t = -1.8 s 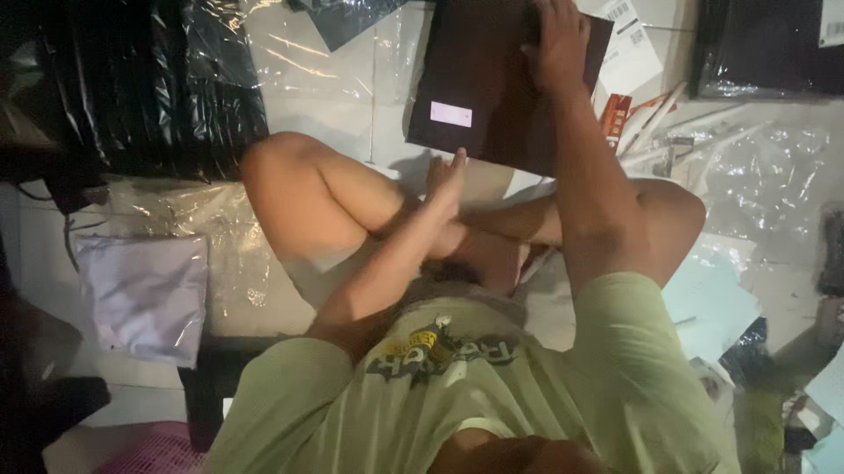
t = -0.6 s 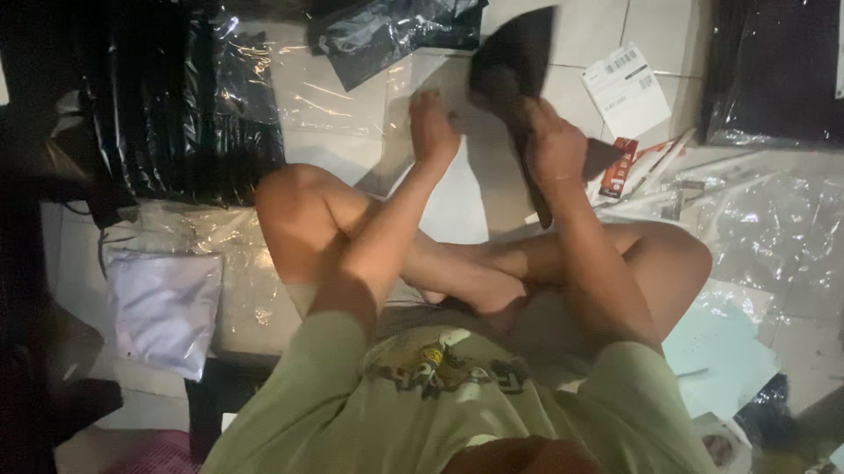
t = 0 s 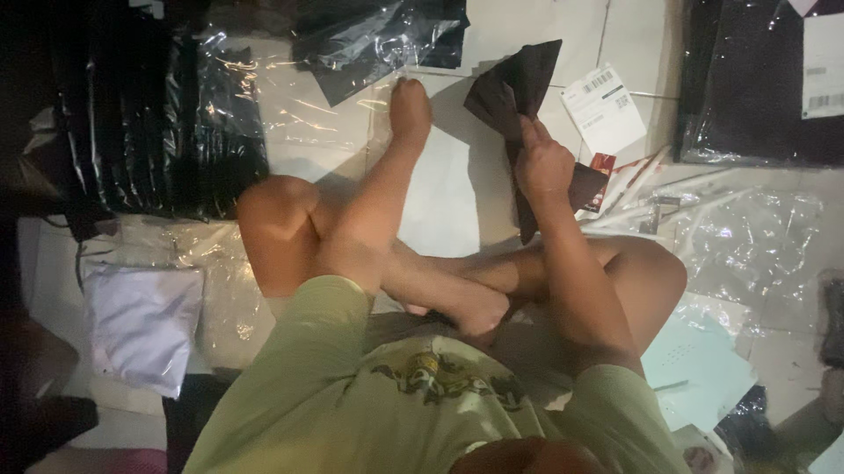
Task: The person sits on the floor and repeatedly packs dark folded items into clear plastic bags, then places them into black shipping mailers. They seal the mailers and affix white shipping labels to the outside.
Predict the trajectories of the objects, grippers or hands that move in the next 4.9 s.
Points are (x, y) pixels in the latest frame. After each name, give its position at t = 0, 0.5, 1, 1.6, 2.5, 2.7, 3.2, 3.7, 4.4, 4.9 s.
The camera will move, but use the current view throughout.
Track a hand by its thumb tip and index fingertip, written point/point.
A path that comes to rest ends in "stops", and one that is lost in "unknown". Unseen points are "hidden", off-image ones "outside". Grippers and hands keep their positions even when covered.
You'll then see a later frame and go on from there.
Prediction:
dark brown folded cloth with pink tag: (527, 125) (529, 124) (524, 125) (509, 120) (494, 140) (490, 123) (501, 106) (500, 115) (490, 128) (485, 150)
clear plastic bag: (363, 59) (363, 56) (374, 51) (385, 54) (454, 104) (458, 103) (469, 65) (487, 71) (489, 107) (482, 130)
left hand: (416, 96)/(419, 98) (425, 100)/(417, 88) (416, 91)/(417, 88) (397, 89)/(396, 86) (475, 147)/(491, 142) (488, 169)/(490, 150) (474, 125)/(459, 83) (455, 144)/(453, 136) (499, 155)/(501, 147) (471, 189)/(416, 167)
right hand: (531, 146)/(524, 118) (530, 146)/(522, 116) (526, 148)/(522, 119) (525, 162)/(510, 135) (490, 154)/(488, 149) (497, 154)/(502, 134) (513, 153)/(510, 119) (511, 157)/(511, 124) (482, 155)/(492, 151) (491, 179)/(521, 138)

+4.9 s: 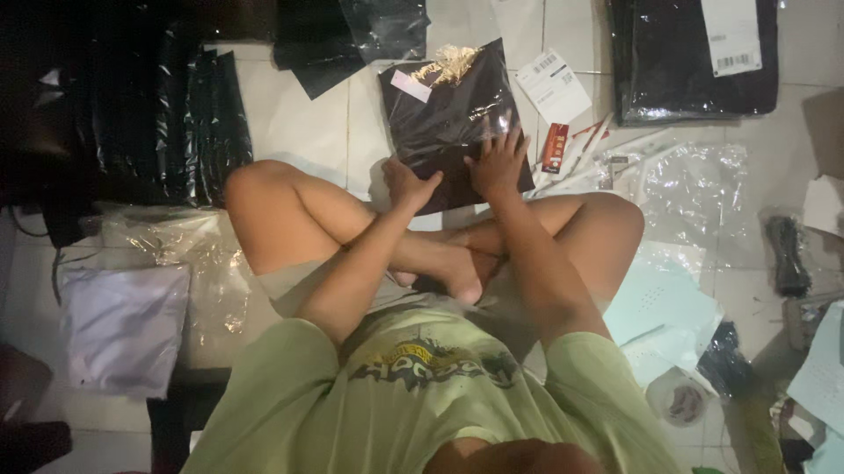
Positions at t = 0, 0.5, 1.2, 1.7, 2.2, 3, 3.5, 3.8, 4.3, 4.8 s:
dark brown folded cloth with pink tag: (452, 129) (453, 128) (447, 105) (468, 85) (471, 107) (469, 98) (468, 90) (471, 90) (495, 83) (452, 83)
clear plastic bag: (448, 108) (449, 101) (444, 95) (465, 79) (471, 107) (469, 101) (468, 93) (471, 93) (495, 83) (452, 87)
left hand: (442, 169)/(386, 150) (439, 170)/(419, 168) (481, 112)/(480, 108) (511, 169)/(518, 161) (463, 211)/(461, 196) (456, 212)/(447, 180) (434, 173)/(426, 183) (426, 140)/(405, 135) (436, 163)/(436, 178) (403, 126)/(386, 122)
right hand: (460, 156)/(486, 113) (483, 158)/(499, 133) (473, 172)/(477, 162) (478, 167)/(484, 160) (463, 174)/(481, 143) (448, 178)/(454, 149) (459, 204)/(483, 176) (434, 148)/(449, 148) (458, 90)/(459, 82) (517, 99)/(523, 85)

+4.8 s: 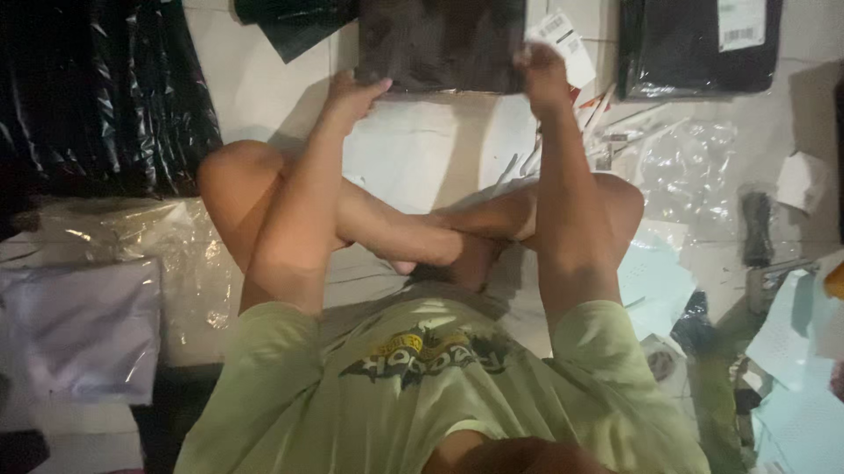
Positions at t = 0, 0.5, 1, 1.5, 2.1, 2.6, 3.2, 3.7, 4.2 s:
dark brown folded cloth with pink tag: (442, 39) (432, 67) (432, 67) (432, 67) (432, 67) (432, 67) (432, 67) (440, 64) (437, 70)
clear plastic bag: (442, 43) (433, 70) (432, 72) (431, 72) (431, 73) (431, 73) (434, 71) stops
left hand: (388, 90)/(368, 84) (378, 149)/(386, 126) (402, 141)/(404, 138) (404, 157)/(425, 140) (405, 156)/(426, 147) (405, 161)/(426, 148) (337, 106)/(345, 99) (358, 110)/(356, 110) (358, 98)/(352, 115)
right hand: (514, 59)/(521, 42) (478, 143)/(475, 129) (457, 141)/(458, 136) (449, 141)/(452, 136) (448, 142)/(442, 133) (461, 158)/(455, 149) (504, 136)/(499, 130) (511, 111)/(513, 116) (513, 100)/(514, 110)

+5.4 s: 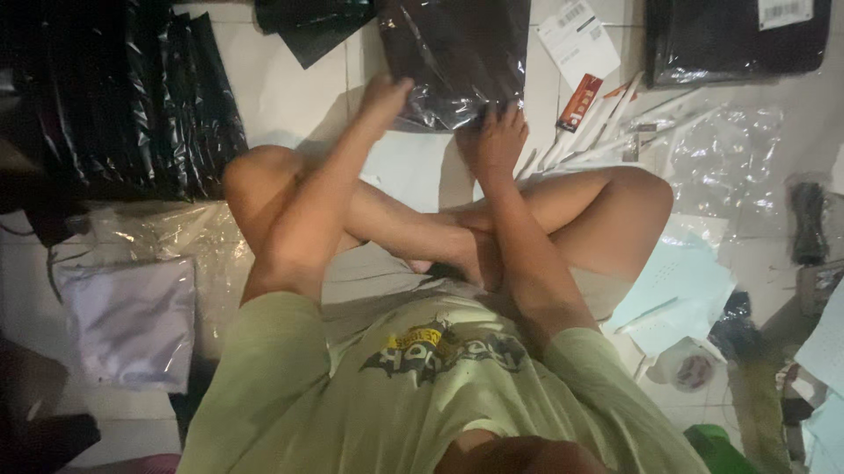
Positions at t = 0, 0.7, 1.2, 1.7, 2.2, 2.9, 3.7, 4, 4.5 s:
dark brown folded cloth with pink tag: (455, 59) (439, 65) (440, 67) (428, 70) (441, 79) (456, 30) (464, 26) (463, 29) (486, 41)
clear plastic bag: (455, 59) (439, 64) (439, 64) (427, 68) (440, 80) (454, 28) (462, 23) (461, 26) (485, 38)
black shipping mailer: (314, 13) (314, 13) (314, 13) (314, 13) (314, 13) outside outside outside outside
left hand: (410, 81)/(402, 90) (450, 90)/(438, 67) (438, 59)/(424, 18) (393, 76)/(368, 46) (403, 107)/(390, 94) outside outside outside outside
right hand: (460, 132)/(494, 102) (439, 165)/(442, 171) (439, 58)/(453, 16) (485, 67)/(508, 38) (481, 102)/(496, 80) (484, 88)/(491, 77) (492, 91)/(494, 82) (491, 93)/(494, 83) (513, 106)/(514, 91)

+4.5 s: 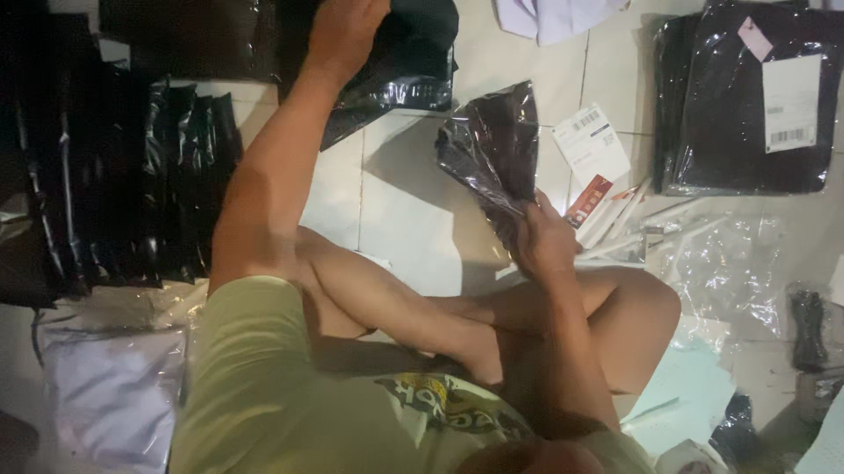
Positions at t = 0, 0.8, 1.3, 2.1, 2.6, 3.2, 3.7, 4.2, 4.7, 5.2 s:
dark brown folded cloth with pink tag: (494, 158) (475, 176) (471, 208) (466, 249) (440, 243) (441, 261) hidden hidden hidden hidden
clear plastic bag: (494, 158) (475, 176) (471, 208) (466, 249) (440, 243) (441, 261) hidden hidden hidden hidden
black shipping mailer: (382, 39) (421, 109) (468, 213) (481, 175) (474, 195) (462, 174) (473, 195) (475, 195) (470, 203) (470, 211)
left hand: (393, 19)/(392, 18) (426, 131)/(424, 128) (515, 223)/(505, 192) (441, 256)/(431, 229) (460, 276)/(461, 246) (463, 290)/(469, 261) (455, 271)/(449, 264) (412, 206)/(404, 205) (405, 221)/(400, 221) (401, 228)/(396, 226)
right hand: (518, 219)/(520, 205) (508, 204)/(512, 203) (494, 232)/(500, 223) (469, 261)/(503, 230) (479, 245)/(481, 226) (467, 220)/(471, 216) (520, 256)/(531, 256) (538, 202)/(539, 206) (470, 220)/(473, 219) (408, 248)/(411, 241)

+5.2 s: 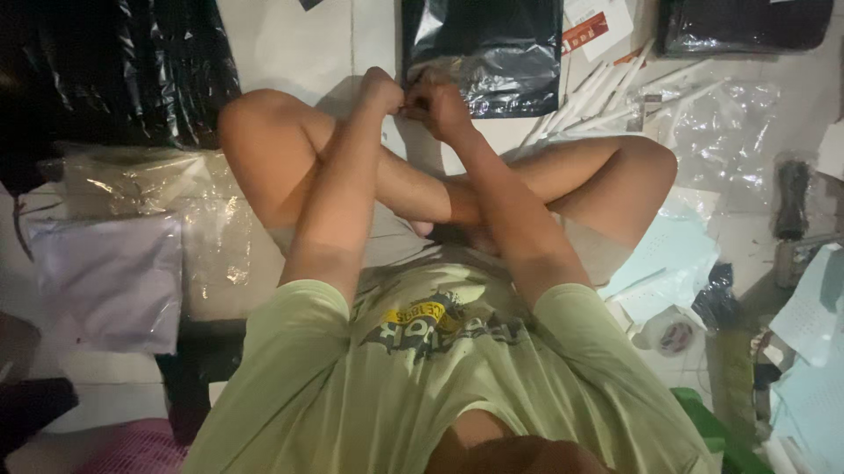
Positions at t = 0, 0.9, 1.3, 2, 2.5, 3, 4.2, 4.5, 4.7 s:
black shipping mailer: (481, 50) (472, 48) (467, 46) (498, 45) (500, 27) (503, 20) outside outside outside
white shipping label: (597, 24) (597, 24) (597, 24) (597, 24) (597, 24) (597, 24) outside outside outside
left hand: (395, 97)/(389, 95) (386, 96)/(379, 92) (386, 98)/(380, 91) (414, 90)/(428, 86) (407, 60)/(414, 52) (412, 40)/(404, 36) (452, 81)/(448, 16) (454, 72)/(450, 16) (478, 70)/(471, 52)
right hand: (408, 114)/(410, 105) (424, 115)/(423, 110) (730, 127)/(735, 129) (579, 91)/(568, 81) (576, 86)/(571, 74) (583, 50)/(588, 54) (637, 20)/outside (669, 8)/outside (648, 25)/(668, 15)

